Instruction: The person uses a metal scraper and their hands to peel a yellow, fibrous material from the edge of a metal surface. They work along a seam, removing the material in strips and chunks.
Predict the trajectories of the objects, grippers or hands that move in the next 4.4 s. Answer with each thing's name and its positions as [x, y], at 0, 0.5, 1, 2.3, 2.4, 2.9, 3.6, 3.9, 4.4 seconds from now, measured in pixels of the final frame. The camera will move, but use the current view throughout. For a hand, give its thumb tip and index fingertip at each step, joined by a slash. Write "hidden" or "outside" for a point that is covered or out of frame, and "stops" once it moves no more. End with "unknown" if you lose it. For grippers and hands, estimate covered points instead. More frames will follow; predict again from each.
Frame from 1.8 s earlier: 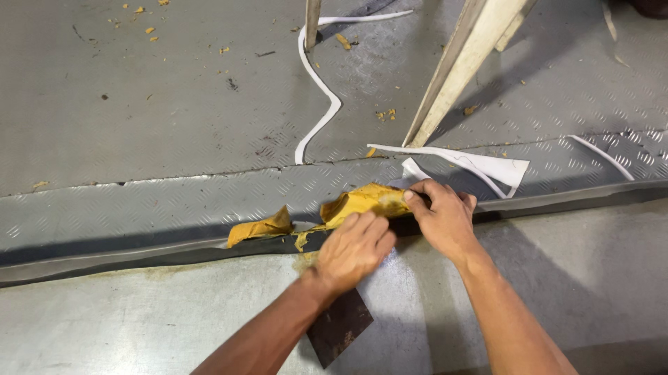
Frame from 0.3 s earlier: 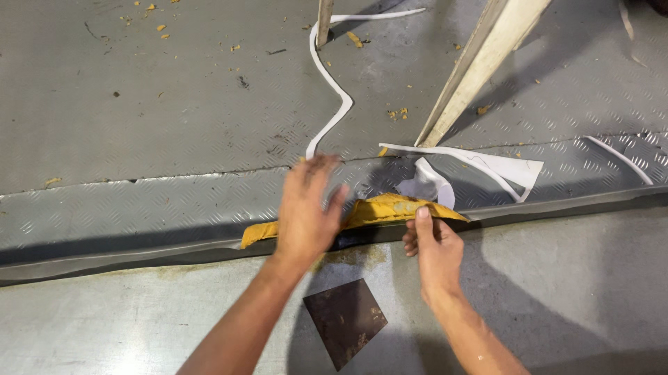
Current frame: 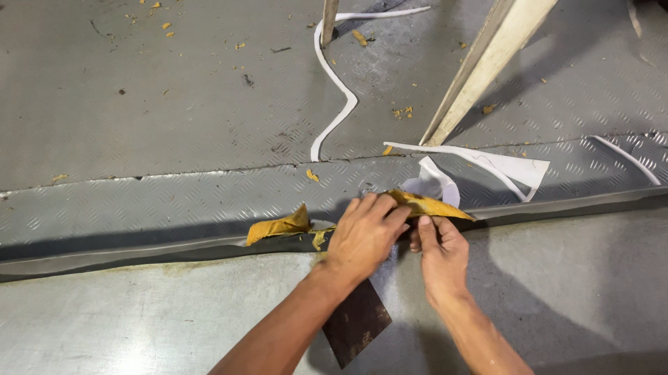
left hand: [404, 229]/[405, 210] [397, 223]/[399, 217] [419, 248]/[410, 237] [395, 221]/[404, 211] [397, 222]/[406, 209] [408, 219]/[401, 195] [408, 220]/[405, 210] [408, 220]/[404, 215] [409, 221]/[404, 218]
right hand: [424, 219]/[414, 222] [427, 211]/[420, 227] [425, 220]/[417, 223] [425, 211]/[422, 218] [422, 209]/[422, 219] [423, 221]/[419, 227] [487, 215]/[465, 224] [484, 209]/[472, 224] [469, 216]/[461, 220]

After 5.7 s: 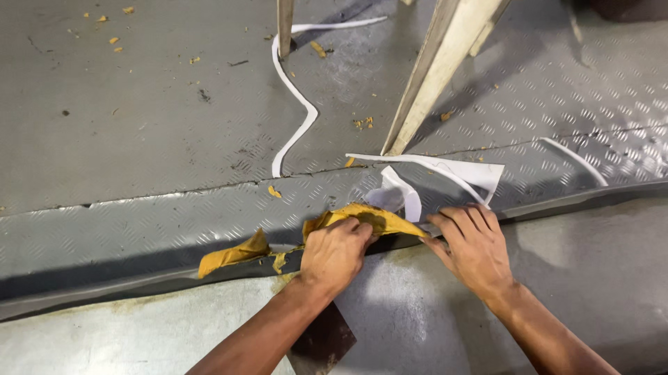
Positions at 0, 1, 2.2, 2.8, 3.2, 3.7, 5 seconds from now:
dark square metal scraper: [324, 342] [324, 342] [324, 342] [324, 342] [351, 337] [385, 331] [426, 237]
long yellow fibrous strip: [365, 219] [362, 246] [374, 233] [360, 232] [353, 239] stops
left hand: [370, 241]/[362, 242] [409, 247]/[400, 241] [405, 226]/[387, 232] [401, 231]/[383, 230] [380, 216]/[368, 210] [350, 227]/[334, 219] [309, 260]/[283, 238]
right hand: [431, 241]/[433, 217] [427, 242]/[426, 232] [446, 243]/[447, 224] [357, 338]/[349, 312] [272, 351]/[263, 328] [373, 328]/[368, 306] [434, 249]/[422, 234]

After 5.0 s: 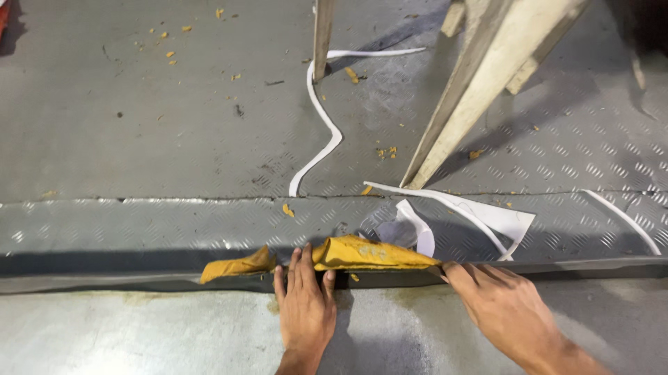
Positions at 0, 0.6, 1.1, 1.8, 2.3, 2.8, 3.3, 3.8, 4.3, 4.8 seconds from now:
dark square metal scraper: [443, 274] [450, 316] [367, 325] [398, 328] [422, 285] [401, 278] [401, 277] [400, 282] [398, 278] [397, 277]
left hand: [329, 272]/[306, 247] [330, 273]/[304, 247] [318, 294]/[310, 282] [384, 309]/[406, 318] [385, 287]/[401, 290] [430, 290]/[426, 270] [415, 283]/[422, 255] [423, 287]/[428, 265] [418, 283]/[420, 258] [419, 283]/[426, 262]
right hand: [461, 284]/[447, 266] [459, 289]/[466, 281] [394, 319]/[392, 307] [391, 362]/[406, 319] [449, 307]/[428, 274] [444, 304]/[412, 266] [445, 291]/[413, 261] [444, 299]/[413, 268] [441, 295]/[410, 265] [441, 295]/[409, 265]

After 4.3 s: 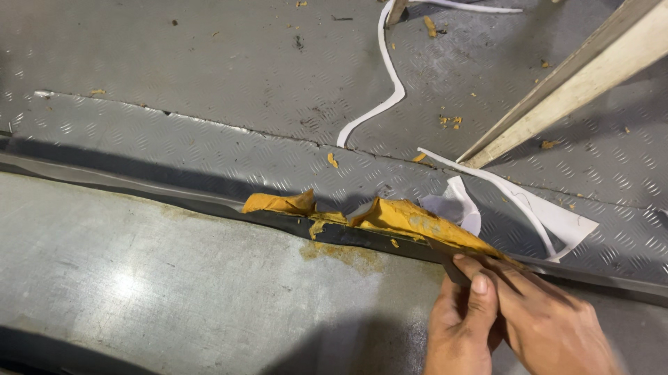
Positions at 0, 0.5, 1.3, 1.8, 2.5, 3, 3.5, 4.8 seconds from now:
dark square metal scraper: [451, 264] [449, 262] [445, 262] [441, 264] [444, 267] [444, 268] [448, 272] [459, 325]
long yellow fibrous strip: [420, 224] [420, 224] [420, 224] [420, 224] [420, 224] [420, 224] [420, 224] [433, 237]
left hand: [482, 274]/[482, 248] [482, 274]/[486, 254] [463, 275]/[475, 254] [468, 286]/[472, 259] [472, 284]/[472, 256] [474, 287]/[475, 259] [477, 288]/[477, 263] [416, 250]/[414, 239]
right hand: [496, 293]/[468, 253] [494, 292]/[466, 252] [484, 291]/[465, 254] [479, 303]/[460, 262] [485, 300]/[462, 262] [485, 309]/[463, 266] [488, 308]/[468, 265] [475, 321]/[482, 294]

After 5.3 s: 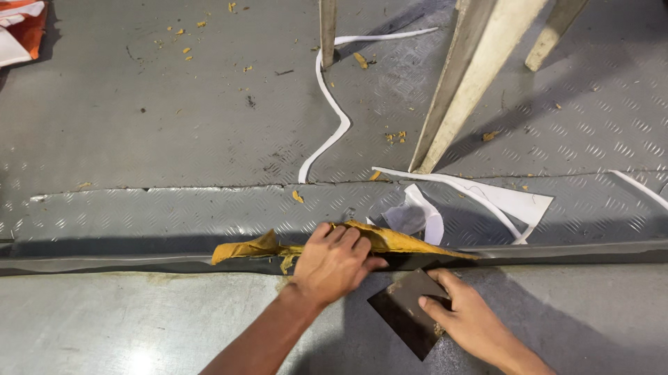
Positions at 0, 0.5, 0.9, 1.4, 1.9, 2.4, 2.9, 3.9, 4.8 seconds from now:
left hand: [381, 264]/[359, 252] [355, 257]/[363, 250] [383, 260]/[365, 258] [381, 263]/[364, 260] [358, 266]/[362, 261] [360, 271]/[361, 270] [329, 265]/[331, 252] [343, 265]/[345, 261] [338, 261]/[332, 256]

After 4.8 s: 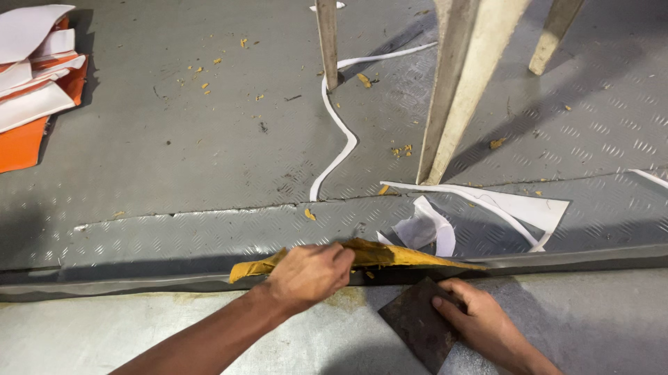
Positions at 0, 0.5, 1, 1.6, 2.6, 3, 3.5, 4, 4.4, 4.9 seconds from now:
left hand: [345, 268]/[339, 263] [347, 276]/[347, 258] [349, 268]/[348, 262] [356, 265]/[344, 263] [311, 244]/[312, 234] [390, 274]/[387, 257] [361, 271]/[391, 257] [388, 273]/[377, 260] [372, 270]/[379, 262] [371, 271]/[379, 263]

